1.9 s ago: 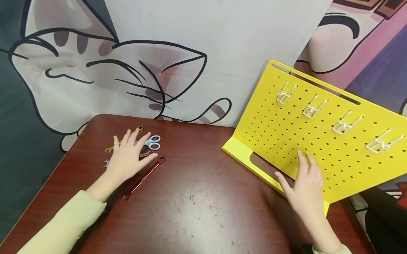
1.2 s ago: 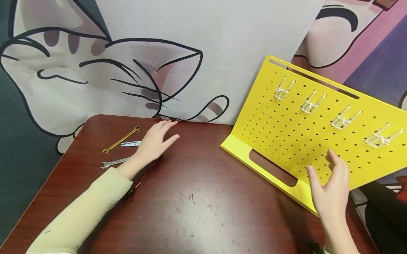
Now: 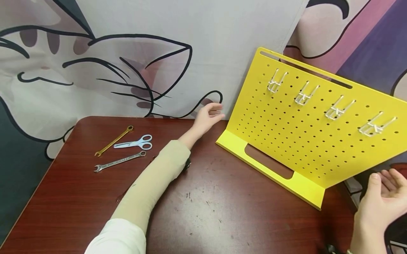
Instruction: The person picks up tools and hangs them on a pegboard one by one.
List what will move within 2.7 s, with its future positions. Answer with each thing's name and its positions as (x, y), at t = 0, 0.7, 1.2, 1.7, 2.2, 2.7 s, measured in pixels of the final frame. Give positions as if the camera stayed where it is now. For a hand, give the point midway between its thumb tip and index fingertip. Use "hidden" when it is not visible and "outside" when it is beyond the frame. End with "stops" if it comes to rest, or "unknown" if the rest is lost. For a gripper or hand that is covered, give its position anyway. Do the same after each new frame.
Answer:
yellow pegboard: (299, 123) (298, 123) (298, 123) (299, 122) (285, 118) (264, 111)
left hand: (223, 110) (236, 108) (236, 109) (236, 109) (223, 107) (204, 105)
right hand: (386, 171) (359, 166) (358, 167) (357, 166) (341, 156) (317, 141)

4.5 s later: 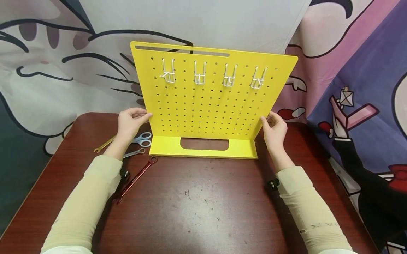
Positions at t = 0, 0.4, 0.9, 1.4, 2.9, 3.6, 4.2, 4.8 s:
left hand: (148, 113) (148, 114) (148, 114) (148, 114) (132, 116) (112, 130) (114, 135) (114, 136)
right hand: (264, 114) (270, 108) (298, 71) (290, 51) (276, 54) stops

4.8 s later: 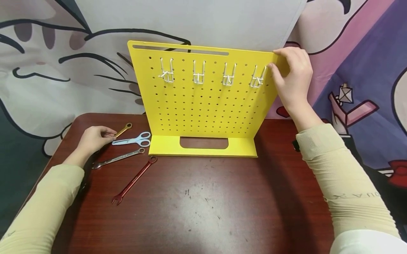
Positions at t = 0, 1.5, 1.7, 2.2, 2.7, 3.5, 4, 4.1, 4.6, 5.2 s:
gold wrench: (115, 136) (120, 122) (121, 118) (127, 114) (144, 106) (159, 101) (164, 98) (165, 98) (166, 95) (167, 94)
left hand: (113, 137) (116, 122) (119, 119) (125, 114) (143, 106) (158, 99) (163, 96) (164, 96) (164, 96) (146, 112)

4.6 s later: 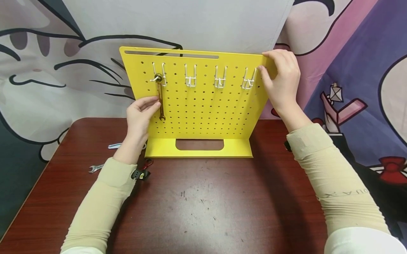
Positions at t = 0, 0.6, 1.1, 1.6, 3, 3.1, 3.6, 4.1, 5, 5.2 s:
light blue scissors: (118, 146) (118, 146) (118, 146) (118, 146) (130, 143) (130, 143) (128, 143) (130, 139) (159, 118) (166, 113)
left hand: (158, 99) (140, 115) (127, 128) (124, 138) (122, 145) (122, 146) (120, 147) (124, 143) (155, 124) (161, 119)

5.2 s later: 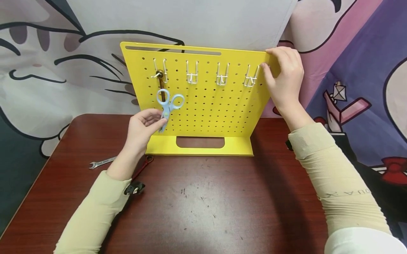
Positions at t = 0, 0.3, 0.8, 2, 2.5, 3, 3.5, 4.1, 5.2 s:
light blue scissors: (167, 111) (183, 102) (193, 97) (192, 93) stops
left hand: (162, 117) (179, 110) (191, 104) (188, 101) (172, 112) (151, 133) (132, 148) (120, 154) (117, 158)

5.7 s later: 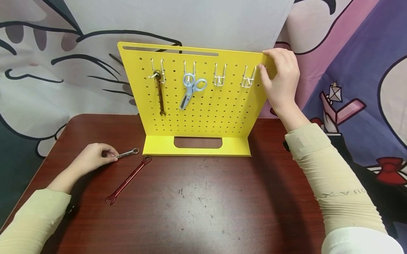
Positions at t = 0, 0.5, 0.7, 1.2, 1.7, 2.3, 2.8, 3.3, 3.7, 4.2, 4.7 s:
silver wrench: (117, 157) (117, 153) (122, 149) (139, 140) (158, 138) (181, 130) (203, 117) (216, 107) (215, 104) (214, 101) (215, 98)
left hand: (115, 159) (116, 154) (120, 151) (137, 142) (156, 139) (180, 129) (202, 116) (215, 105) (215, 101) (215, 99) (210, 100)

